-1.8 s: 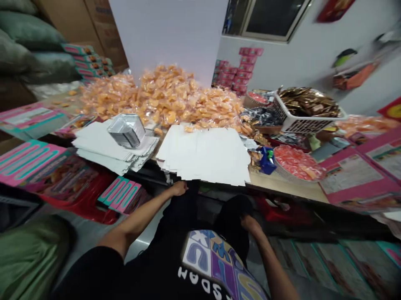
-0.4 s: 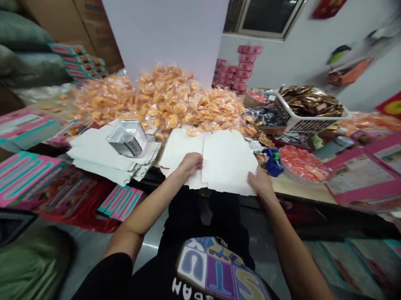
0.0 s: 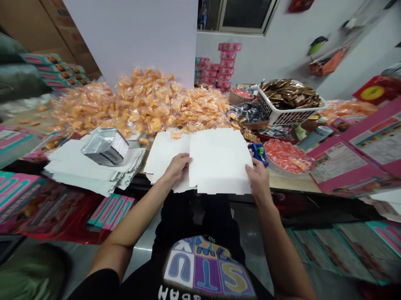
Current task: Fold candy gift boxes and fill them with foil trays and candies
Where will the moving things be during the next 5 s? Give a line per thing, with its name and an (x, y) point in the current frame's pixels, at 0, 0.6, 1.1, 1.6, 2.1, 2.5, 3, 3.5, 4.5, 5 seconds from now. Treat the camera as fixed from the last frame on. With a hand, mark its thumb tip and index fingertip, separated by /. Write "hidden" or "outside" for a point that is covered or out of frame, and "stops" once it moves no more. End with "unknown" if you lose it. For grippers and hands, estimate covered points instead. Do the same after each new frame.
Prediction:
white and pink cardboard gift box blank: (219, 161) (211, 169) (208, 168) (206, 161) (200, 157) (203, 155) (202, 153) (206, 155) (197, 112) (209, 108)
right hand: (243, 164)/(246, 159) (229, 171)/(228, 167) (218, 162)/(215, 163) (237, 175)/(222, 165) (231, 167)/(227, 165) (227, 158)/(232, 167) (220, 167)/(220, 167) (218, 174)/(217, 179) (215, 138)/(219, 141) (254, 151)/(263, 157)

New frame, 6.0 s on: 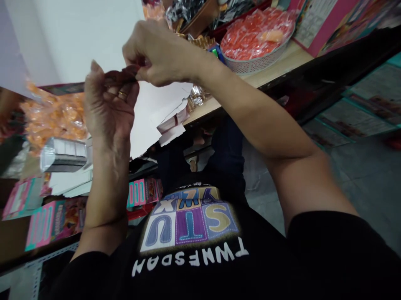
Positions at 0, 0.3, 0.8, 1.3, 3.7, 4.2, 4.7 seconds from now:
white and pink cardboard gift box blank: (78, 40) (97, 61) (92, 54) (85, 86) (144, 122) (134, 122) (132, 124)
left hand: (89, 69)/(102, 75) (100, 85)/(102, 90) (102, 84)/(105, 94) (95, 105)/(105, 116) (149, 136)/(155, 132) (124, 133)/(128, 126) (141, 144)/(141, 135)
right hand: (139, 66)/(154, 67) (141, 79)/(151, 81) (140, 87)/(144, 92) (129, 111)/(136, 115) unknown

